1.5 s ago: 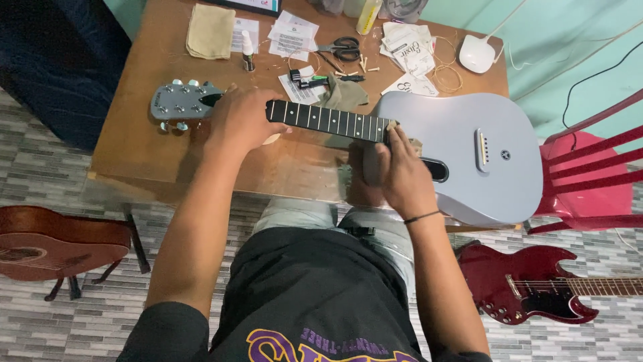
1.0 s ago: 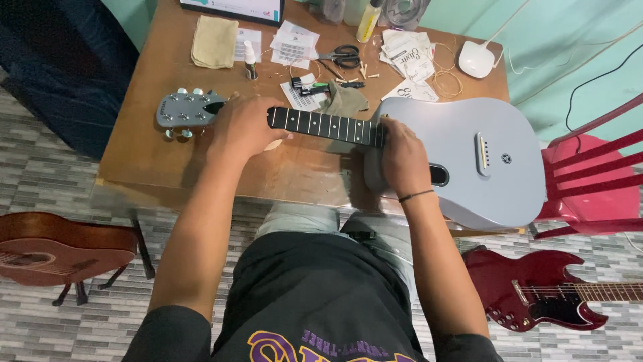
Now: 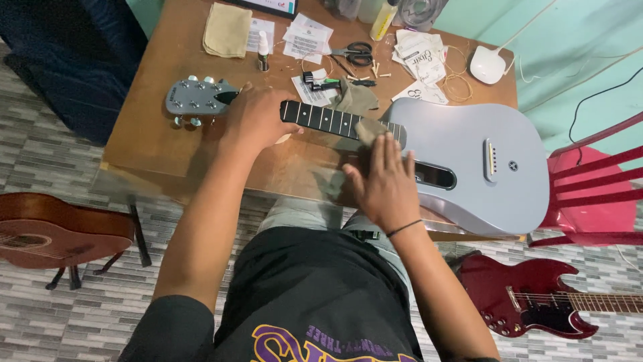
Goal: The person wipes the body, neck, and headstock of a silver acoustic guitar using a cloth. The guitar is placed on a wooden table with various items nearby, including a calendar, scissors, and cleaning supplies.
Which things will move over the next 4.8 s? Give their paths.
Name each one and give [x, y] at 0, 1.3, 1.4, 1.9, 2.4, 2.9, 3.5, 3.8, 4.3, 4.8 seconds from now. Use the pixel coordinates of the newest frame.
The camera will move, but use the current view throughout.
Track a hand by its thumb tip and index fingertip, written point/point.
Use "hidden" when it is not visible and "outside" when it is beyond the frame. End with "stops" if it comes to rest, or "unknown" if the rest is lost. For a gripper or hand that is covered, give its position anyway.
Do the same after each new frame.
small olive-brown cloth: [370, 131] [374, 115] [358, 121] [346, 106] [321, 110] [320, 99] [304, 99] [289, 100] [271, 94] [256, 89]
left hand: [297, 128]/[294, 100] [298, 129]/[295, 102] [298, 129]/[294, 101] [297, 127]/[296, 101] [293, 126]/[293, 97] [256, 119]/[252, 91] [255, 117]/[251, 92] [255, 116]/[251, 92] [255, 116]/[251, 91] [236, 116]/[236, 61]
right hand: [344, 169]/[379, 138] [345, 139]/[368, 118] [327, 151]/[346, 123] [300, 153]/[320, 122] [296, 164]/[303, 127] [286, 142]/[312, 102] [258, 142]/[294, 100] [251, 146]/[286, 102] [236, 135]/[264, 96] [242, 138]/[246, 93]

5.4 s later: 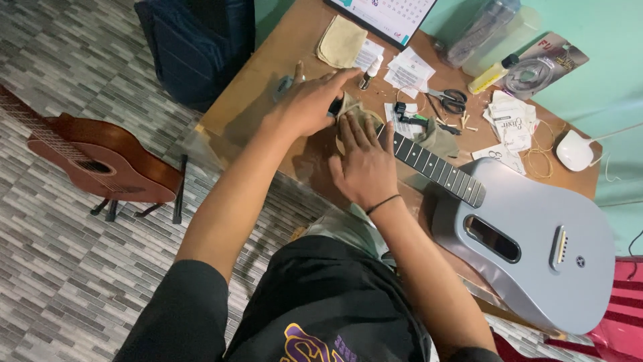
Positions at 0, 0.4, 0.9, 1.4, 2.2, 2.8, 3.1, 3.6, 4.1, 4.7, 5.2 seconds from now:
small olive-brown cloth: [352, 111] [348, 109] [347, 111] [360, 117] [330, 104] [309, 94] [301, 85] [284, 85] [274, 97] [285, 93] [290, 93]
left hand: [332, 122]/[358, 70] [328, 118]/[358, 68] [334, 118]/[352, 71] [287, 77]/[277, 61] [270, 89]/[276, 80] [269, 91]/[274, 81] [268, 92]/[272, 83] [267, 98]/[273, 88] [266, 101]/[269, 87] [269, 104]/[275, 88] [267, 101]/[275, 88]
right hand: [333, 151]/[343, 113] [349, 139]/[346, 115] [359, 124]/[353, 110] [366, 138]/[364, 128] [334, 123]/[327, 101] [308, 116]/[303, 92] [304, 99]/[293, 70] [297, 92]/[275, 67] [291, 104]/[263, 88] [309, 99]/[294, 85] [294, 110]/[297, 106]

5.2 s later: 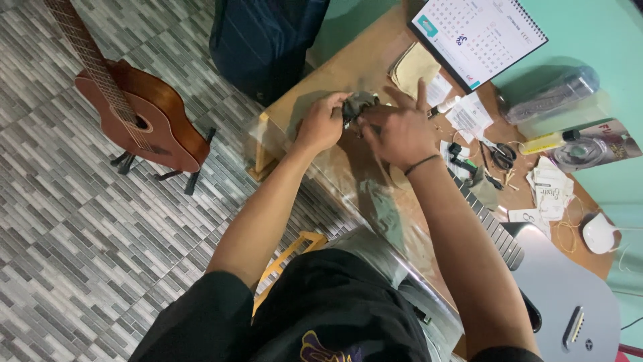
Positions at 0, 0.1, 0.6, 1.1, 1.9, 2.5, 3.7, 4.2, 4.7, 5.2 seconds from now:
small olive-brown cloth: [362, 106] [360, 105] [382, 99] [362, 105] [392, 108] [360, 128] [397, 126] [393, 108] [393, 124] [375, 113]
right hand: [361, 123]/[363, 119] [366, 116]/[367, 112] [386, 95]/[379, 109] [371, 111]/[366, 111] [407, 107]/[406, 124] [362, 131]/[361, 124] [405, 140]/[404, 136] [408, 102]/[398, 121] [402, 133]/[396, 137] [376, 114]/[375, 114]

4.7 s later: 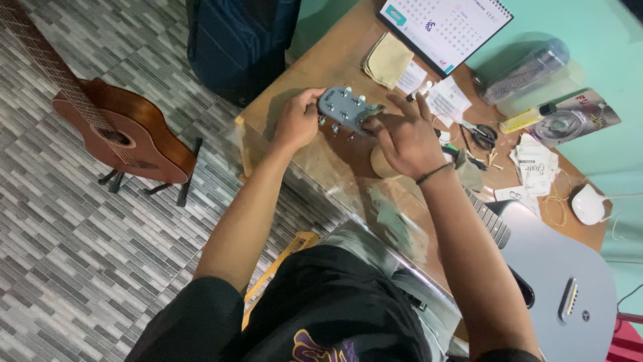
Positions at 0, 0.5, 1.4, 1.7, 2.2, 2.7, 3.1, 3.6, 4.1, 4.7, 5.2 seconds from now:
small olive-brown cloth: [372, 117] [353, 107] [416, 169] [470, 202] [441, 141] stops
grey-beige cloth: [470, 174] [470, 174] [470, 174] [470, 174] [470, 174] [470, 174] [470, 174] [470, 174] [459, 173] outside outside
left hand: [312, 105]/[325, 91] [311, 105]/[325, 92] [314, 98]/[308, 73] [291, 119]/[313, 108] [424, 171]/[459, 135] [473, 320]/[464, 294] [231, 277]/[230, 265] [238, 232]/[260, 235] [272, 218]/[286, 211] [265, 234]/[280, 227] [287, 216]/[285, 215]
right hand: [374, 123]/[371, 128] [349, 108]/[350, 108] [429, 181]/[431, 175] [499, 213]/[504, 208] [473, 184]/[461, 174] [466, 293]/[451, 287] [466, 339]/[448, 345] [555, 215]/[559, 236] [467, 167]/[485, 179] outside outside

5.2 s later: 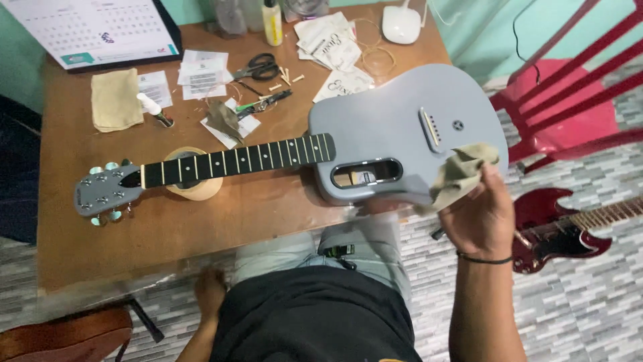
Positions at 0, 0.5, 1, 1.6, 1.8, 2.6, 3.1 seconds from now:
grey-beige cloth: [460, 175] [362, 235] [356, 233] [349, 235] [334, 240] [412, 266] [374, 229]
left hand: [220, 272]/[219, 273] [358, 247]/[359, 228] [355, 231]/[351, 244] [332, 218]/[341, 217] [345, 251]/[336, 217] [355, 331]/[344, 270] [327, 214]/[345, 199]
right hand: [487, 166]/[475, 158] [373, 248]/[376, 229] [359, 239]/[378, 224] [381, 214]/[375, 222] [355, 238]/[353, 237] [457, 244]/[513, 226] [427, 200]/[445, 170]

